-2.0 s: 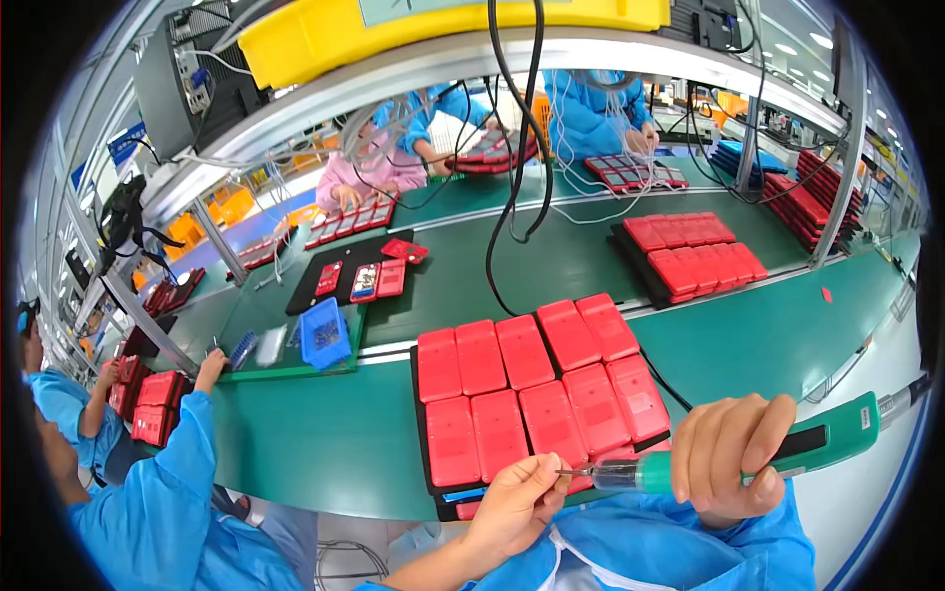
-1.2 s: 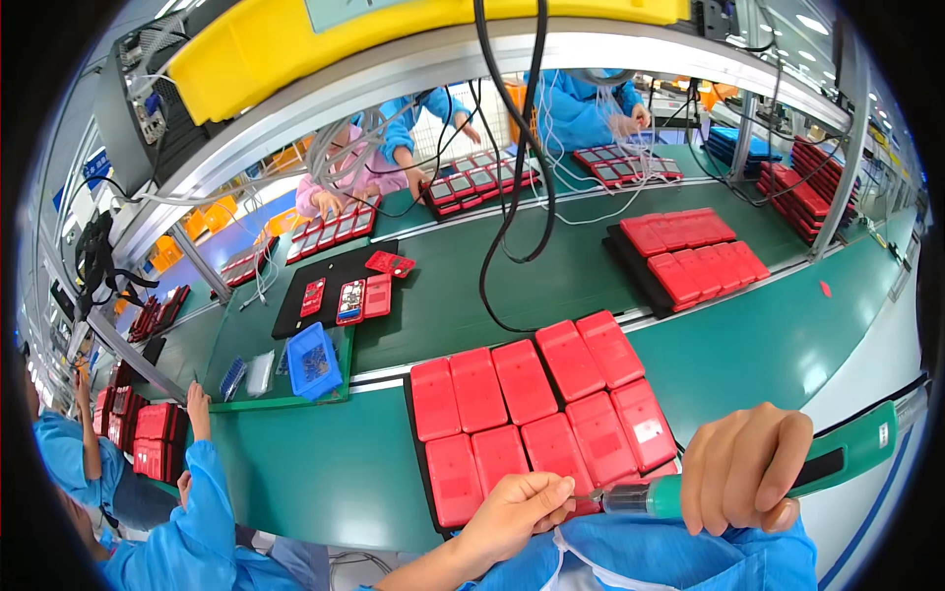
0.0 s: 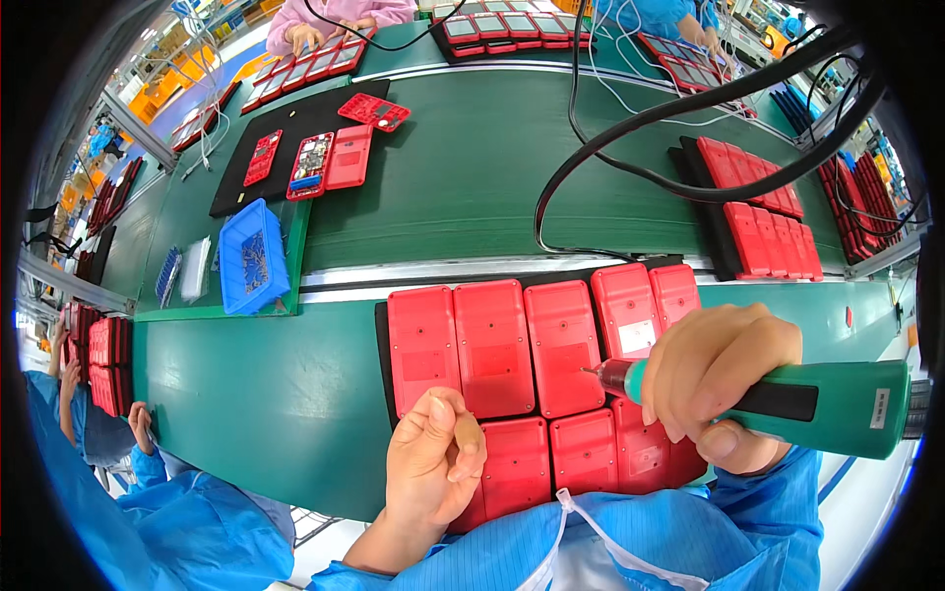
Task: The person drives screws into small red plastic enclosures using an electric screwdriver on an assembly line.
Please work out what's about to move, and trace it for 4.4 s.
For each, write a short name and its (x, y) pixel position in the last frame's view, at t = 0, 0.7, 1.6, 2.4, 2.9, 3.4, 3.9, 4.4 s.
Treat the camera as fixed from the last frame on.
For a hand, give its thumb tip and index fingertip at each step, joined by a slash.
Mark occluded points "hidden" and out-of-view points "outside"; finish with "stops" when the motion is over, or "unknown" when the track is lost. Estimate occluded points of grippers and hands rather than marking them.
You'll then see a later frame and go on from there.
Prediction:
green electric screwdriver: (783, 402) (777, 384) (798, 562) (711, 477) (657, 450) (632, 432) (730, 411) (801, 396)
left hand: (428, 401)/(459, 403) (484, 425)/(504, 430) (488, 396)/(526, 439) (399, 443)/(410, 414) (368, 435)/(403, 444) (390, 428)/(415, 410) (438, 414)/(454, 413) (459, 375)/(458, 384)
right hand: (695, 453)/(714, 403) (656, 434)/(677, 396) outside/(760, 566) (605, 522)/(631, 454) (549, 500)/(576, 430) (511, 466)/(545, 409) (586, 444)/(605, 429) (739, 479)/(753, 417)

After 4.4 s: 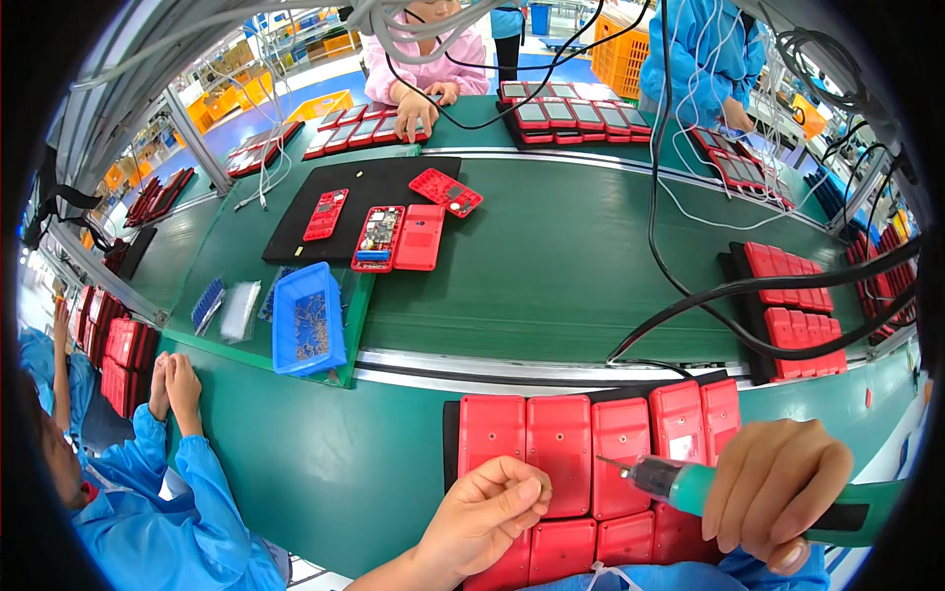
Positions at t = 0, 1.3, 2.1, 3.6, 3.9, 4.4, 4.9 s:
green electric screwdriver: (820, 510) (745, 362) (726, 312) (696, 295) (840, 375) (786, 565) outside
left hand: (530, 480)/(528, 489) (584, 499)/(571, 494) (582, 499)/(564, 494) (572, 483)/(561, 481) (459, 479)/(489, 486) (424, 504)/(447, 503) (448, 468)/(475, 482)
right hand: (772, 567)/(786, 526) (679, 425)/(698, 361) (633, 355)/(648, 327) (592, 339)/(618, 328) (767, 388)/(757, 342) outside/(729, 582) outside/(735, 583)

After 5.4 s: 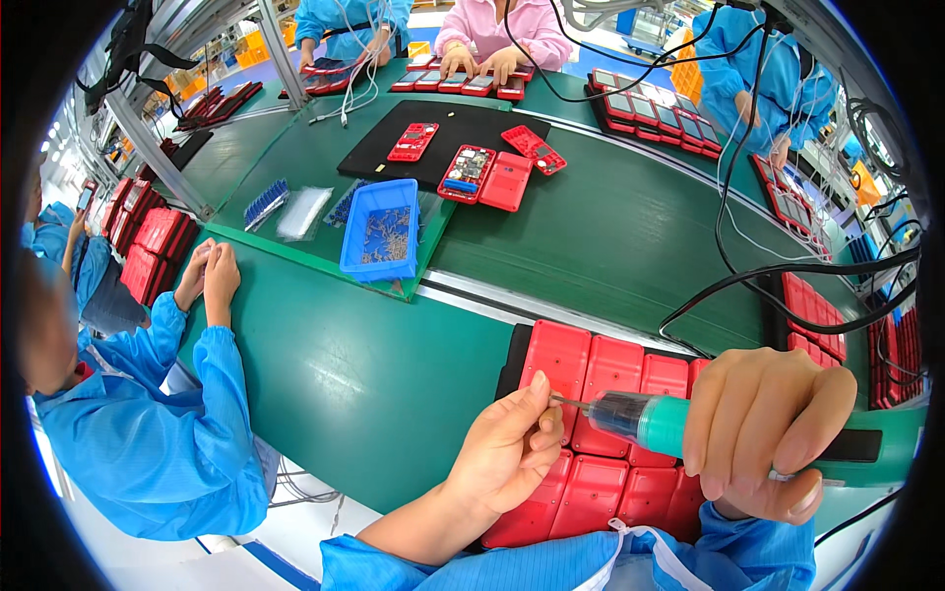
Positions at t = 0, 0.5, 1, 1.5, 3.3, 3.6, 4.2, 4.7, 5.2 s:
green electric screwdriver: (820, 446) (825, 461) (841, 480) (784, 398) (709, 380) (793, 385) (796, 363) (824, 370) (846, 393)
left hand: (529, 374)/(555, 401) (536, 368)/(555, 406) (547, 394)/(562, 417) (439, 368)/(455, 355) (468, 263)/(474, 249) (467, 214)/(459, 197) (461, 209)/(477, 208) (491, 285)/(510, 279) (551, 346)/(573, 338)
right hand: (816, 501)/(797, 450) (796, 520)/(790, 465) (788, 534)/(776, 501) (766, 440)/(731, 422) (610, 416)/(625, 401) (755, 419)/(745, 395) (779, 400)/(769, 380) (812, 389)/(797, 375) (846, 416)/(830, 394)

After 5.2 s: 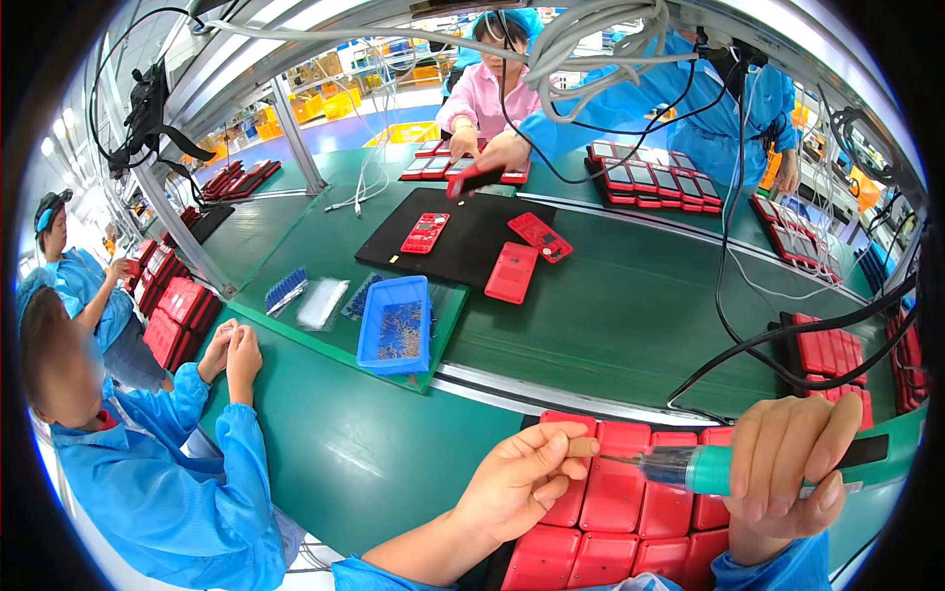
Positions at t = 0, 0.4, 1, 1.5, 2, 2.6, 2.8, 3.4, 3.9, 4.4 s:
green electric screwdriver: (834, 458) (843, 473) (825, 482) (829, 498) (821, 512) (829, 511) (831, 515) (743, 429) (718, 403) (697, 445)
left hand: (557, 436)/(578, 426) (567, 440)/(598, 447) (571, 436)/(601, 451) (569, 445)/(587, 456) (573, 447)/(596, 452) (566, 444)/(591, 449) (561, 452)/(587, 458) (501, 377)/(519, 379) (561, 459)/(557, 418) (564, 462)/(553, 422)
right hand: (831, 483)/(820, 460) (842, 491)/(832, 472) (819, 516)/(814, 483) (793, 540)/(784, 506) (780, 557)/(777, 524) (772, 557)/(785, 531) (770, 558)/(782, 531) (698, 447)/(709, 421) (697, 420)/(695, 393) (777, 508)/(788, 459)

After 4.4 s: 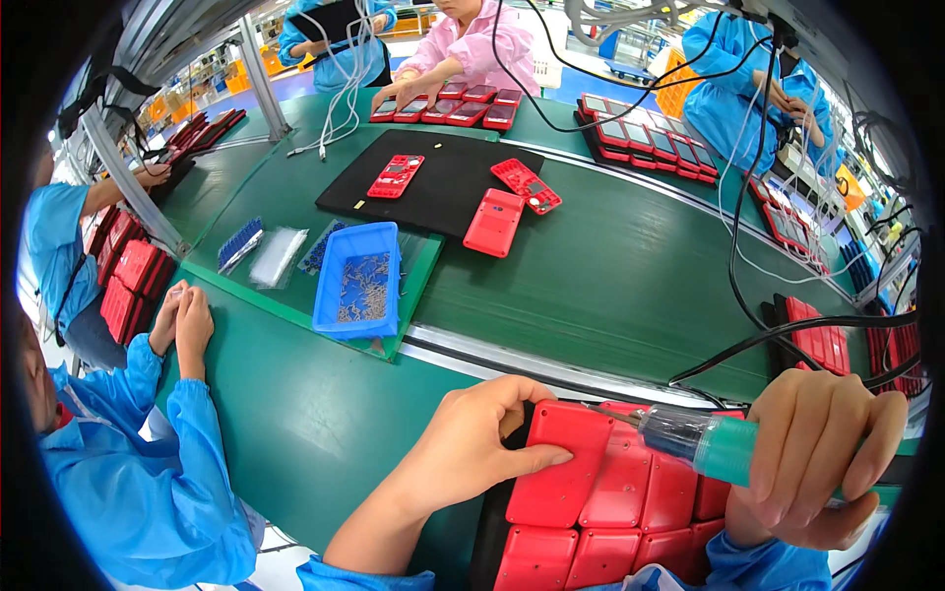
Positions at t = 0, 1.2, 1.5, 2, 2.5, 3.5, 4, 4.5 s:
green electric screwdriver: (753, 454) (781, 520) (786, 522) (788, 530) (783, 535) (770, 547) (773, 559) (790, 538)
red plastic enclosure: (561, 464) (544, 475) (546, 475) (548, 478) (549, 477) (553, 478) (555, 483) (570, 478)
left hand: (563, 453)/(549, 403) (576, 443)/(521, 444) (576, 446)/(524, 444) (577, 450)/(535, 445) (574, 450)/(546, 437) (583, 452)/(553, 437) (584, 453)/(543, 446) (594, 450)/(552, 440)
right hand: (836, 528)/(850, 474) outside/(806, 526) outside/(807, 533) unknown

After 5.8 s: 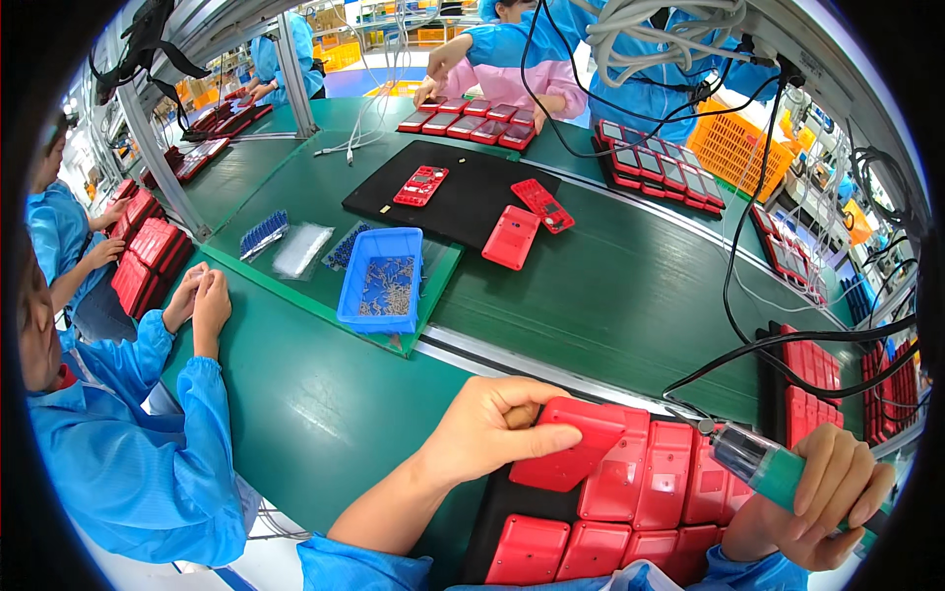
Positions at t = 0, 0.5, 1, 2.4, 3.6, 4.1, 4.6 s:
red plastic enclosure: (567, 445) (563, 433) (564, 431) (567, 441) (558, 430) (552, 459) (550, 459)
left hand: (564, 440)/(571, 406) (540, 382)/(566, 382) (543, 381)/(564, 377) (574, 428)/(542, 424) (559, 402)/(559, 398) (561, 432)/(534, 440) (555, 439)/(510, 437)

